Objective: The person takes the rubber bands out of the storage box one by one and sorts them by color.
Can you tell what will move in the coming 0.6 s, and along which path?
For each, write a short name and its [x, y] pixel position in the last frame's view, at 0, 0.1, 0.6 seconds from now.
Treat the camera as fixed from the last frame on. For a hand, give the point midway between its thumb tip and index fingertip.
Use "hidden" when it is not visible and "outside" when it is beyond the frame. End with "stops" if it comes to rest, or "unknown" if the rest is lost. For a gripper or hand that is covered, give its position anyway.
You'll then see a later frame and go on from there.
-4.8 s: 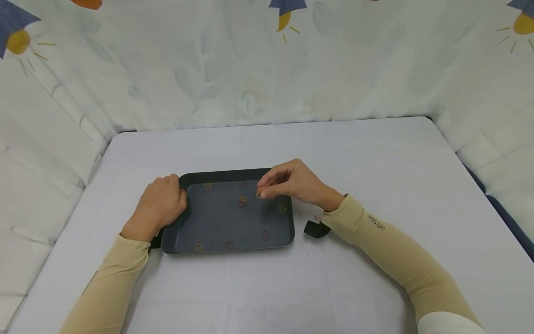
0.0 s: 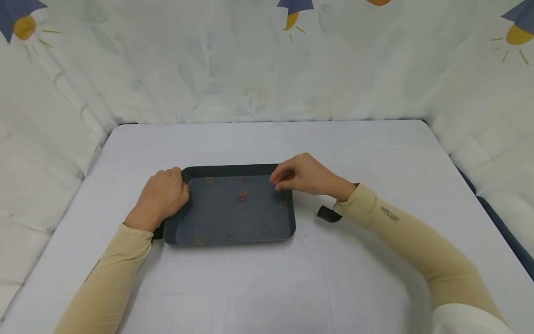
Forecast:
right hand: [267, 188] [265, 190] [264, 202]

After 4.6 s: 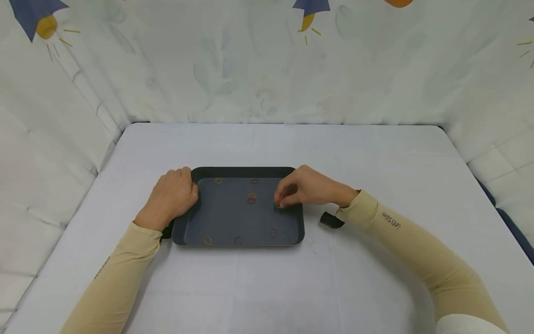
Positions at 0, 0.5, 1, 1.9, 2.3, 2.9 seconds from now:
yellow rubber band: [277, 205] [278, 201] [286, 193] [308, 178] [313, 174] [321, 169]
right hand: [271, 208] [273, 202] [282, 193] [304, 178] [310, 173] [316, 167]

